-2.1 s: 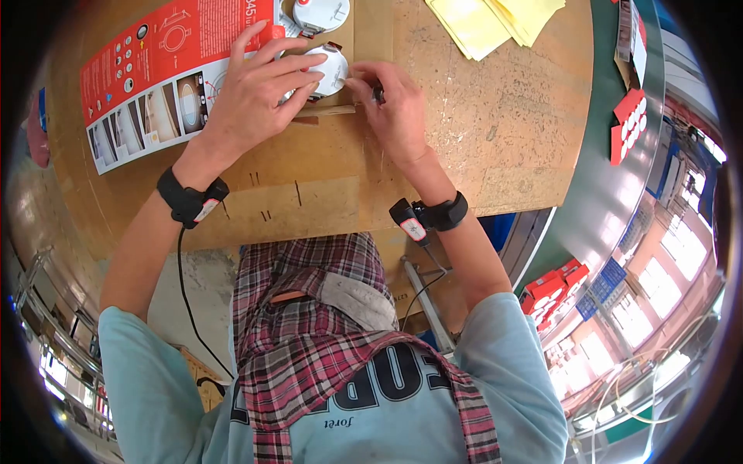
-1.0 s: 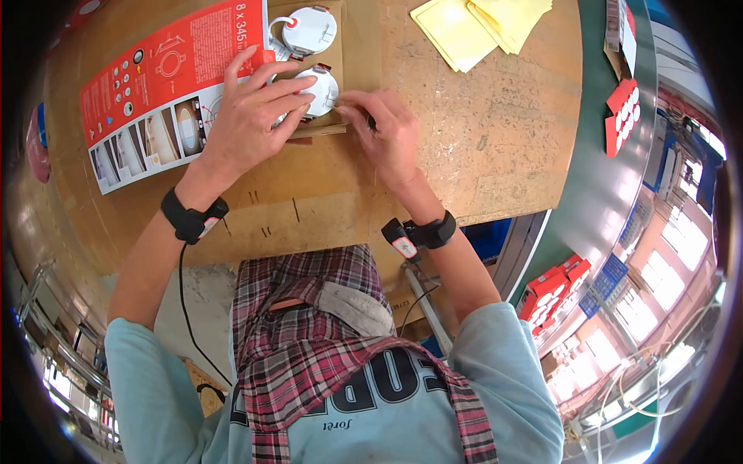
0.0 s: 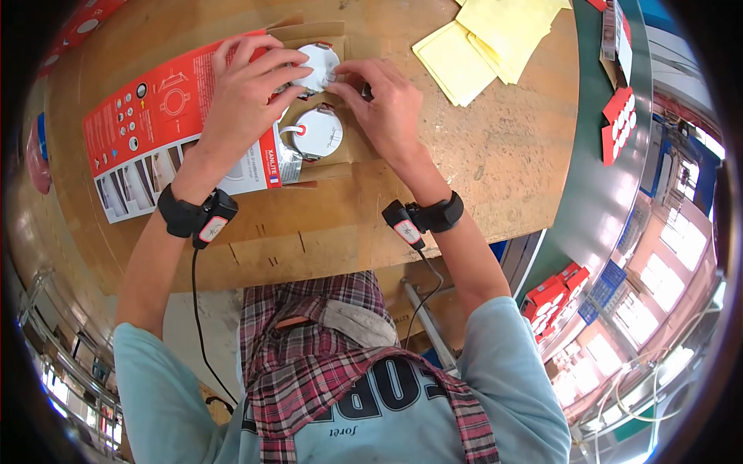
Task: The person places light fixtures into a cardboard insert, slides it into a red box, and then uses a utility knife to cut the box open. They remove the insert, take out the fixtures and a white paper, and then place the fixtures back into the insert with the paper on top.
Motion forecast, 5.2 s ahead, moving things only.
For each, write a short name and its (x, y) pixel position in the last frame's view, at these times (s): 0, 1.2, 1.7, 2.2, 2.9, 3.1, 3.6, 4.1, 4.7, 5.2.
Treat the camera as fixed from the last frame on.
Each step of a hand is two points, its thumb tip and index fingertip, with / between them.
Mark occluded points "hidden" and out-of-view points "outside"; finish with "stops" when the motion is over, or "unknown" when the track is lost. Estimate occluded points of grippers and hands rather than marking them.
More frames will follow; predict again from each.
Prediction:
brown cardboard insert: (327, 104) (327, 104) (327, 104) (327, 104) (327, 104) (327, 104) (327, 104) (327, 104) (343, 103) (337, 108)
round white light fixture: (318, 133) (318, 133) (318, 133) (318, 133) (318, 133) (318, 133) (318, 133) (318, 133) (337, 136) (335, 141)
round white light fixture: (315, 67) (318, 69) (323, 69) (324, 70) (326, 70) (325, 70) (328, 68) (328, 68) (337, 71) (334, 72)
left hand: (297, 86)/(300, 74) (304, 91)/(305, 80) (305, 87)/(312, 72) (311, 86)/(313, 78) (315, 85)/(319, 77) (314, 86)/(319, 76) (301, 74)/(316, 55) (275, 97)/(246, 34) (271, 93)/(245, 34) (274, 110)/(232, 44)
right hand: (334, 85)/(344, 72) (335, 90)/(346, 82) (349, 84)/(356, 74) (352, 83)/(353, 67) (354, 83)/(356, 68) (354, 82)/(354, 67) (367, 83)/(366, 70) (375, 102)/(393, 97) (389, 97)/(404, 96) (388, 103)/(401, 102)

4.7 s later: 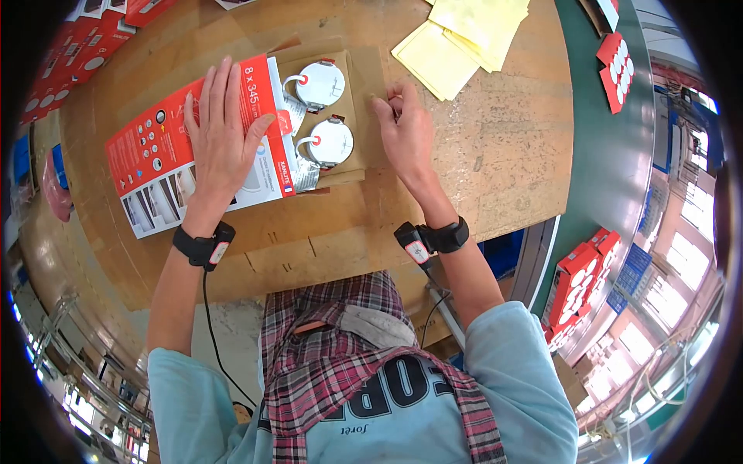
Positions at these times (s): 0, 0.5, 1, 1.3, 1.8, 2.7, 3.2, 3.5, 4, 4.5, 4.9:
red product box: (200, 146) (188, 158) (188, 152) (188, 147) (194, 146) (184, 157) (173, 187) (149, 182) (165, 213) (174, 208) (185, 206)
brown cardboard insert: (334, 113) (331, 118) (329, 102) (334, 102) (325, 108) (312, 121) (297, 171) (309, 167) (279, 170) (265, 185) (271, 182)
round white light fixture: (331, 143) (332, 148) (322, 130) (325, 131) (321, 136) (316, 152) (297, 212) (309, 215) (288, 203) (285, 207) (285, 210)
round white light fixture: (320, 85) (319, 87) (308, 80) (305, 80) (307, 80) (307, 87) (346, 126) (335, 129) (316, 128) (286, 134) (291, 131)
white paper leaflet: hidden hidden hidden hidden (283, 144) (257, 126) hidden hidden hidden hidden hidden
left hand: (268, 111)/(238, 65) (272, 126)/(229, 74) (125, 174)/(128, 164) (118, 183)/(123, 172) (115, 176)/(124, 165) (116, 177)/(117, 167) (304, 75)/(298, 83) (271, 111)/(237, 114) (250, 110)/(225, 120) (256, 108)/(241, 116) (265, 108)/(249, 112)
right hand: (374, 102)/(389, 99) (374, 107)/(387, 104) (340, 110)/(350, 102) (346, 109)/(348, 103) (345, 113)/(354, 101) (363, 128)/(378, 122) (322, 252)/(331, 225) (325, 267)/(329, 241) (347, 206)/(316, 200) (313, 208)/(323, 195) (320, 188)/(315, 188)

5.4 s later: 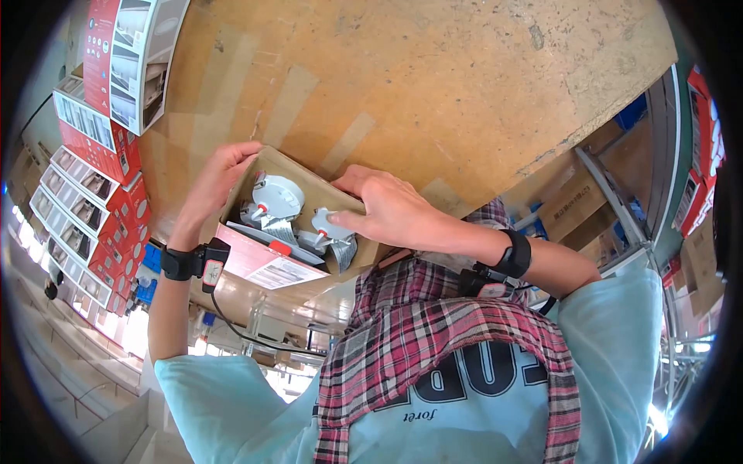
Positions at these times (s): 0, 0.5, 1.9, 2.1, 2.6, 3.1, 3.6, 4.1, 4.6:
red product box: (265, 260) (271, 256) (320, 253) (321, 247) (326, 199) (312, 174) (287, 179) (277, 194) (261, 197)
brown cardboard insert: (309, 216) (314, 208) (347, 194) (345, 185) (360, 121) (369, 94) (382, 89) (371, 111) (367, 111)
round white light fixture: (332, 224) (338, 217) (373, 203) (369, 199) (395, 136) (396, 117) (424, 101) (417, 117) (409, 116)
round white light fixture: (279, 197) (287, 191) (319, 181) (317, 173) (338, 95) (342, 72) (379, 45) (372, 55) (361, 57)
white paper leaflet: (274, 241) (279, 236) (324, 238) (322, 231) (331, 151) (330, 130) (333, 122) (328, 130) (321, 172)
left hand: (261, 157)/(273, 163) (268, 154)/(278, 162) (305, 186)/(286, 155) (303, 173)/(284, 145) (219, 222)/(189, 206) (238, 251)/(250, 230) (220, 237)/(232, 224) (203, 225)/(182, 220) (346, 152)/(340, 126)
right hand: (334, 222)/(335, 191) (344, 215)/(341, 182) (375, 196)/(376, 172) (371, 187)/(373, 169) (399, 102)/(410, 101) (401, 92)/(409, 89) (439, 78)/(443, 82) (437, 88)/(444, 88) (428, 93)/(444, 92)

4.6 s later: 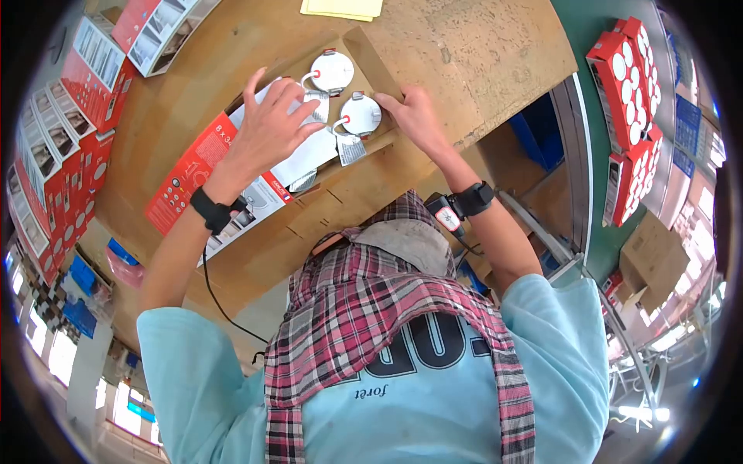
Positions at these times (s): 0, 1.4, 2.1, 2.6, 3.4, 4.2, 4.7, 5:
white paper leaflet: (290, 139) (253, 157) (254, 155) (280, 173) (286, 169) stops
left hand: (313, 127)/(315, 103) (310, 159)/(303, 117) (309, 163)/(308, 142) (277, 128)/(279, 110) (279, 124)/(274, 110) (282, 129)/(275, 113) (283, 131)/(275, 117) (282, 129)/(272, 103)
right hand: (377, 98)/(388, 104) (365, 80)/(345, 71) (297, 121)/(296, 115) (317, 111)/(309, 107) (315, 118)/(308, 109) (311, 120)/(312, 112) stops

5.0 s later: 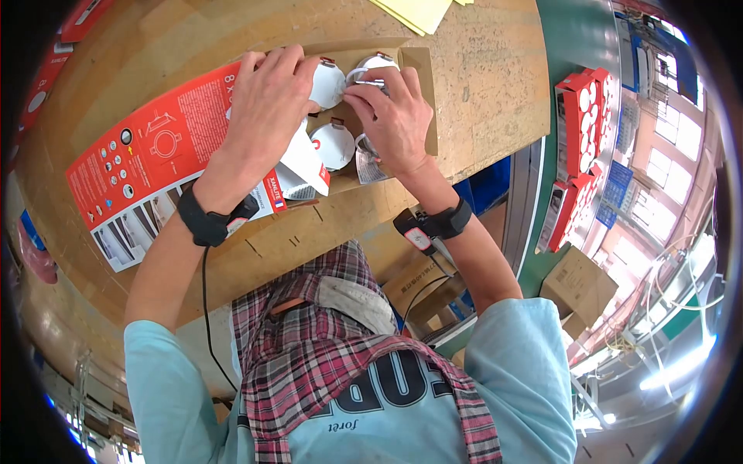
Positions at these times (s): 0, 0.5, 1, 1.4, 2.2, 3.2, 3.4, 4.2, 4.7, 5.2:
white paper leaflet: (302, 157) (302, 158) (302, 159) (301, 162) (301, 162) (289, 170) (281, 172) (273, 166) stops
left hand: (309, 100)/(317, 61) (309, 105)/(316, 67) (311, 104)/(311, 71) (308, 106)/(313, 70) (309, 108)/(316, 70) (315, 164)/(312, 159) (311, 183)/(313, 170) (327, 175)/(330, 152) stops
right hand: (350, 99)/(354, 94) (351, 98)/(356, 95) (352, 102)/(355, 98) (348, 100)/(351, 96) (349, 100)/(354, 97) (364, 155)/(358, 146) (361, 165)/(363, 156) (362, 170)/(369, 167) stops

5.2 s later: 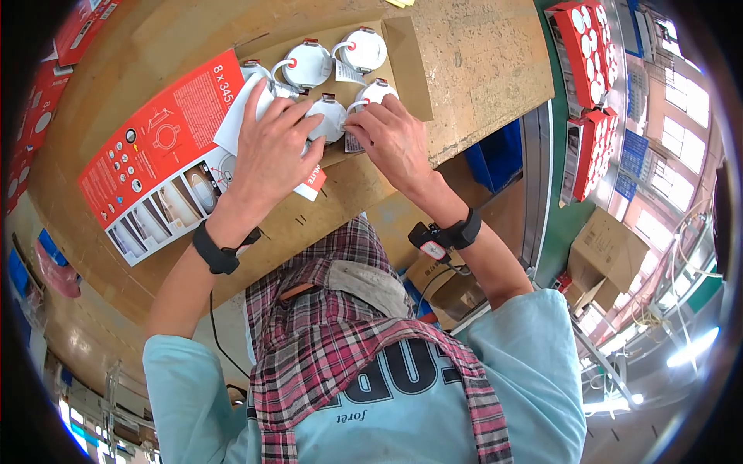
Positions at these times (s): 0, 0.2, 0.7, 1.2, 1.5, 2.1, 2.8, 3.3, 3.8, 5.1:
red product box: (169, 155) (169, 155) (169, 155) (169, 155) (169, 155) (169, 155) (171, 166) (184, 164) (185, 58) outside
brown cardboard insert: (332, 90) (332, 90) (332, 90) (332, 90) (332, 90) (332, 90) (329, 91) (325, 89) outside outside
round white light fixture: (377, 101) (377, 101) (377, 101) (377, 101) (377, 101) (377, 101) (359, 109) (362, 102) outside outside
round white light fixture: (365, 50) (365, 50) (365, 50) (365, 50) (365, 50) (365, 50) (344, 60) (341, 56) outside outside
round white light fixture: (308, 65) (308, 65) (308, 65) (308, 65) (308, 65) (308, 65) (295, 69) (291, 66) hidden hidden
white paper leaflet: (264, 136) (263, 136) (261, 125) (259, 125) (258, 125) (257, 123) (290, 120) (295, 117) outside outside
left hand: (316, 135)/(315, 118) (318, 140)/(317, 121) (317, 127)/(322, 111) (314, 130)/(316, 112) (310, 136)/(312, 110) (311, 124)/(315, 114) (139, 168)/(102, 163) (130, 229)/(129, 225) (107, 151)/(105, 152) outside
right hand: (351, 130)/(358, 126) (350, 132)/(357, 127) (356, 132)/(361, 129) (357, 130)/(357, 128) (352, 129)/(355, 126) (351, 129)/(356, 125) (401, 117)/(416, 109) (397, 101)/(397, 103) outside outside

